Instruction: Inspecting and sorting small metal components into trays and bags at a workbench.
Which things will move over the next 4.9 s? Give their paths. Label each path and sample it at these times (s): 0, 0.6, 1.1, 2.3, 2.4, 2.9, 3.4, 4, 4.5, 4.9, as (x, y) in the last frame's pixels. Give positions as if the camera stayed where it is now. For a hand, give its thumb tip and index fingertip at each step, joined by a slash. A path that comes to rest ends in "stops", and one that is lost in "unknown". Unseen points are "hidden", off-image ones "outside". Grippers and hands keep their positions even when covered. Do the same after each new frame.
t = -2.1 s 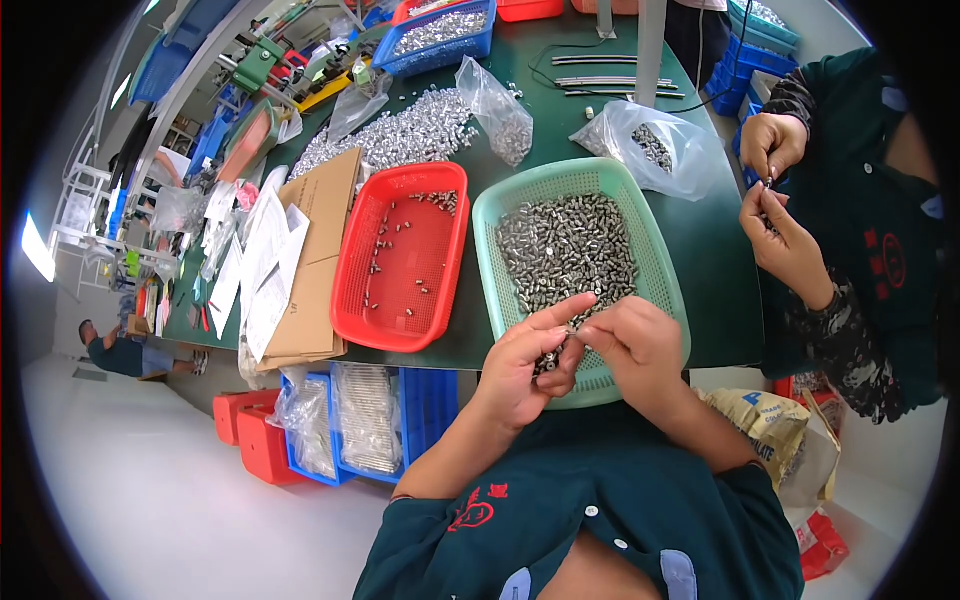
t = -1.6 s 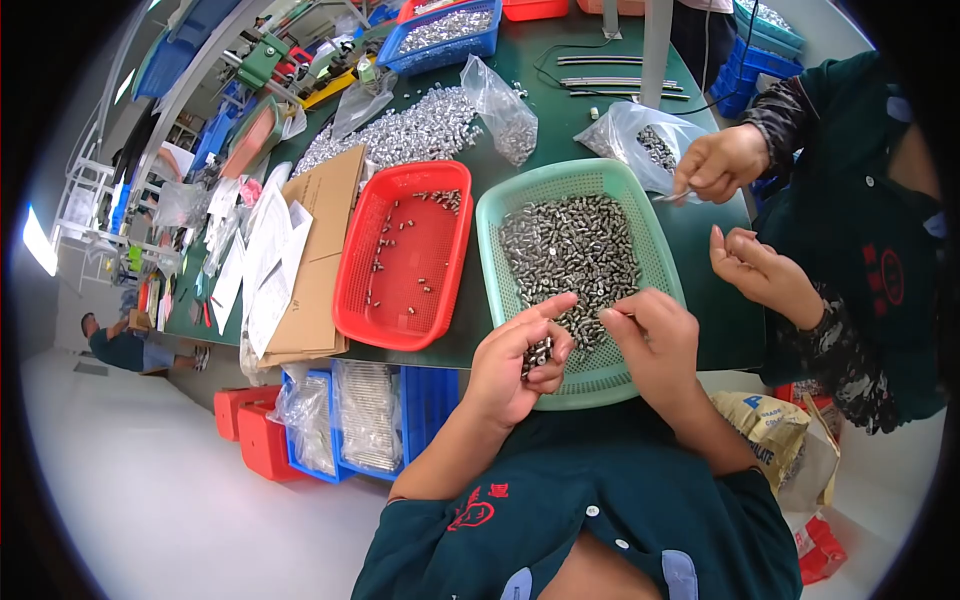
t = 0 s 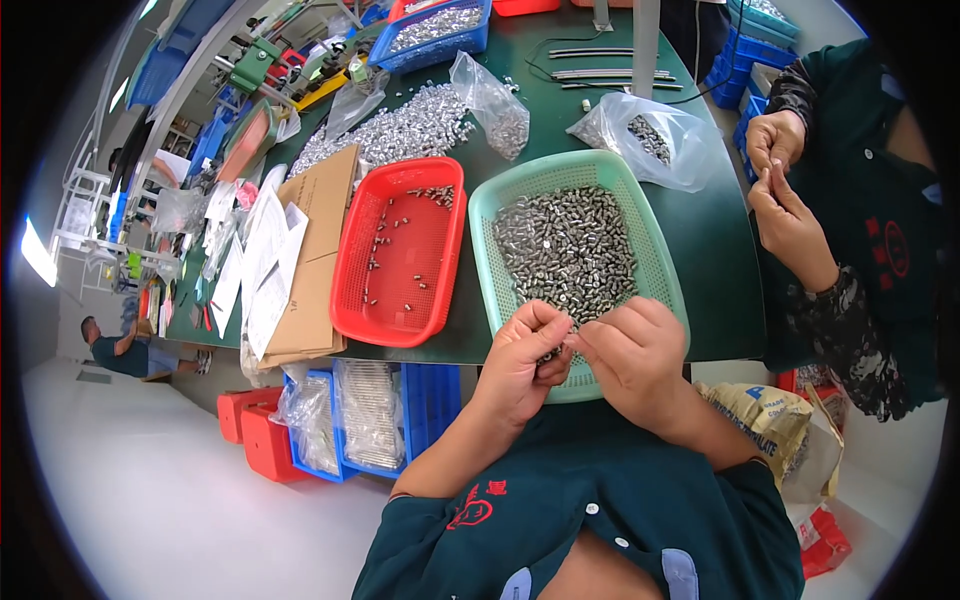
thin metal gauge pin: (576, 325) (575, 329) (575, 331) (589, 305) (586, 309) (568, 329) hidden hidden (575, 325) (582, 330)
left hand: (557, 314)/(560, 325) (548, 303)/(570, 298) (545, 295)/(559, 310) (553, 310)/(570, 310) (544, 311)/(564, 304) (551, 312)/(568, 314) (561, 305)/(580, 320) (541, 310)/(559, 314) (549, 309)/(566, 320) (558, 312)/(572, 326)
right hand: (583, 331)/(594, 327) (607, 303)/(617, 310) (582, 329)/(592, 329) (599, 309)/(606, 315) (610, 303)/(620, 311) (585, 333)/(596, 333) (585, 319)/(589, 333) (608, 311)/(624, 314) (588, 324)/(600, 325) (593, 324)/(604, 320)

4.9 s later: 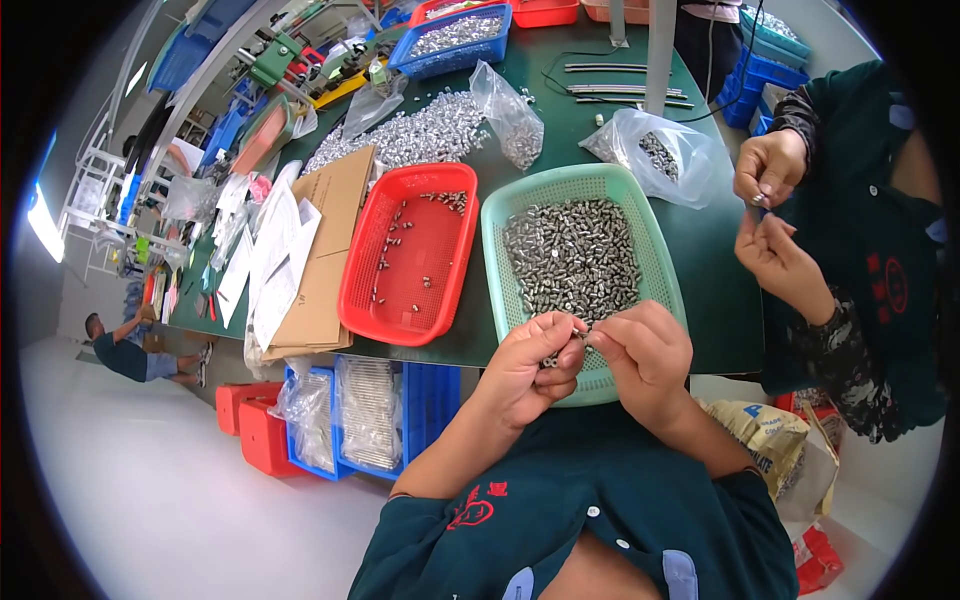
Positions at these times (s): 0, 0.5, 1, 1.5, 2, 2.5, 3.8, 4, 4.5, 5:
thin metal gauge pin: (585, 336) (594, 321) (590, 323) (586, 325) (601, 316) (614, 308) hidden hidden (579, 336) (602, 311)
left hand: (563, 318)/(575, 333) (556, 310)/(583, 329) (557, 325)/(572, 324) (563, 320)/(573, 325) (571, 320)/(577, 343) (559, 306)/(576, 315) (554, 313)/(584, 308) (551, 313)/(572, 319) (561, 316)/(570, 329) (557, 311)/(582, 312)
right hand: (596, 331)/(606, 327) (600, 323)/(608, 326) (603, 325)/(611, 327) (596, 328)/(605, 329) (596, 324)/(604, 330) (623, 306)/(626, 317) (616, 309)/(621, 323) (614, 316)/(626, 320) (592, 336)/(603, 334) (608, 309)/(610, 326)

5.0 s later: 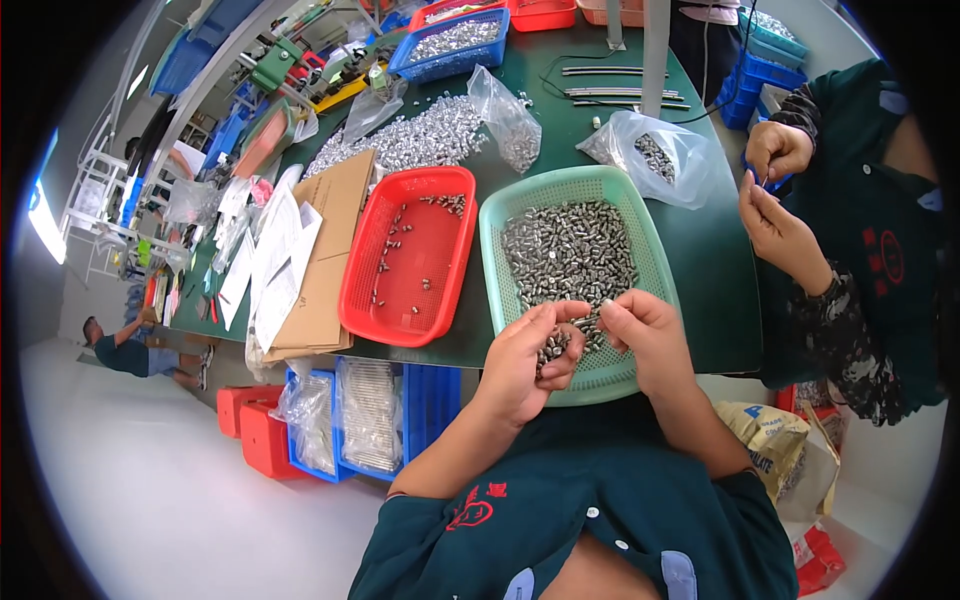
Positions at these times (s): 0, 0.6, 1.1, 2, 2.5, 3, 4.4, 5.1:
thin metal gauge pin: (598, 309) (578, 334) hidden hidden hidden (588, 319) hidden (578, 336)
left hand: (554, 309)/(579, 311) (567, 321)/(582, 319) (543, 302)/(579, 312) (560, 308)/(565, 329) (553, 304)/(569, 318) (558, 320)/(576, 313) (550, 308)/(566, 317) (556, 306)/(562, 322)
right hand: (605, 307)/(607, 325) (596, 332)/(607, 333) (596, 321)/(603, 332) (585, 334)/(599, 334) (599, 317)/(613, 326) (603, 318)/(610, 318) (609, 316)/(624, 323) (590, 331)/(601, 332)

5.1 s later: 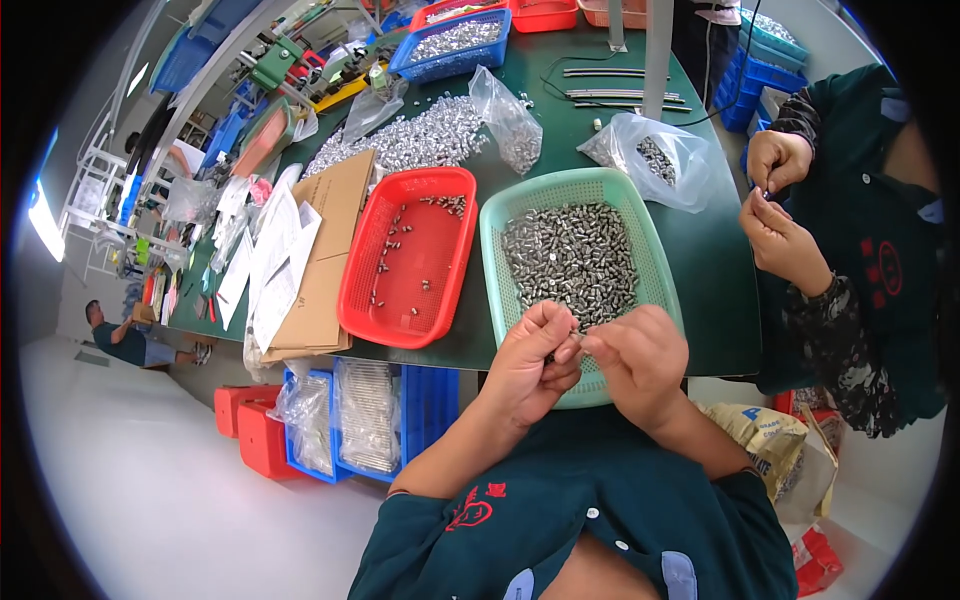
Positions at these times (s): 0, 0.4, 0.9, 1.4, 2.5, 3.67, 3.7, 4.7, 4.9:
thin metal gauge pin: (579, 339) (587, 321) (585, 323) (583, 325) (590, 317) (582, 325) stops
left hand: (557, 309)/(563, 325) (554, 296)/(579, 316) (551, 315)/(567, 319) (556, 320)/(577, 317) (562, 317)/(583, 317) (558, 330)/(588, 309) (558, 331)/(589, 309) (544, 313)/(558, 328) (554, 318)/(561, 331)
right hand: (590, 334)/(602, 335) (601, 313)/(606, 334) (618, 313)/(631, 325) (598, 323)/(605, 332) (597, 321)/(604, 338) (596, 324)/(602, 332) (596, 324)/(602, 332) (603, 327)/(615, 332) (591, 332)/(604, 337)

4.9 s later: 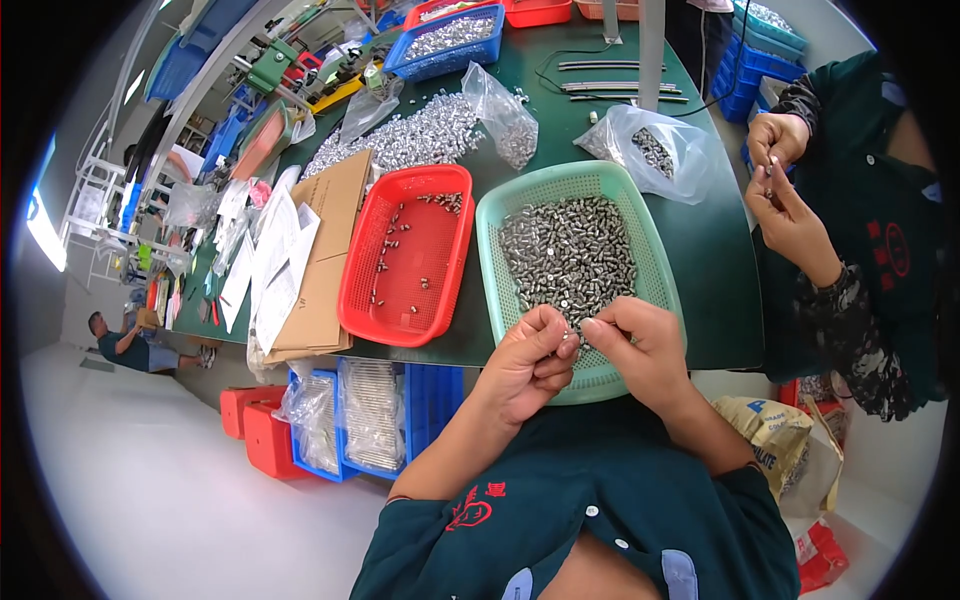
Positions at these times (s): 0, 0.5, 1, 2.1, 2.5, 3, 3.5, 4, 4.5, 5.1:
handful of small metal components: (552, 351) (540, 332) (548, 343) (551, 353) (550, 339) (547, 351) (550, 355) (551, 348) (554, 348) (546, 344)
left hand: (550, 315)/(558, 327) (568, 320)/(555, 329) (553, 306)/(573, 310) (552, 315)/(563, 323) (544, 303)/(569, 314) (549, 315)/(568, 316) (546, 309)/(581, 305) (552, 309)/(581, 307) (559, 309)/(585, 307) (543, 305)/(569, 307)
right hand: (588, 329)/(601, 333) (589, 327)/(605, 338) (606, 310)/(614, 314) (584, 335)/(598, 330) (600, 308)/(603, 314) (610, 318)/(617, 319) (592, 322)/(600, 324) (595, 327)/(602, 326) (591, 326)/(597, 326) (612, 303)/(623, 308)

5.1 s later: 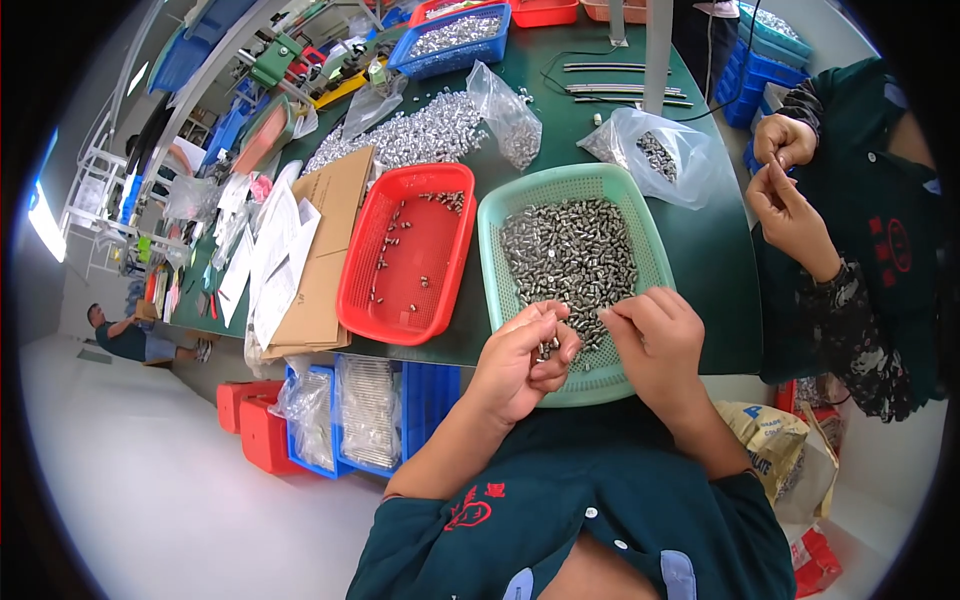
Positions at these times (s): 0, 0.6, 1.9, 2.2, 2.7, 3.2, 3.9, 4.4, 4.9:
handful of small metal components: (546, 348) (551, 344) (560, 352) (563, 352) (567, 356) (553, 331) (536, 325) hidden hidden
left hand: (545, 308)/(571, 311) (548, 311)/(567, 317) (560, 324)/(573, 323) (564, 327)/(574, 329) (578, 332)/(586, 331) (545, 295)/(572, 293) (536, 320)/(542, 308) (599, 372)/(591, 363) (595, 341)/(590, 342)
right hand: (614, 309)/(625, 314) (594, 330)/(604, 329) (608, 325)/(615, 327) (604, 336)/(613, 336) (596, 335)/(600, 342) (621, 311)/(627, 317) (617, 318)/(623, 321) (631, 322)/(638, 325) (639, 316)/(643, 320)

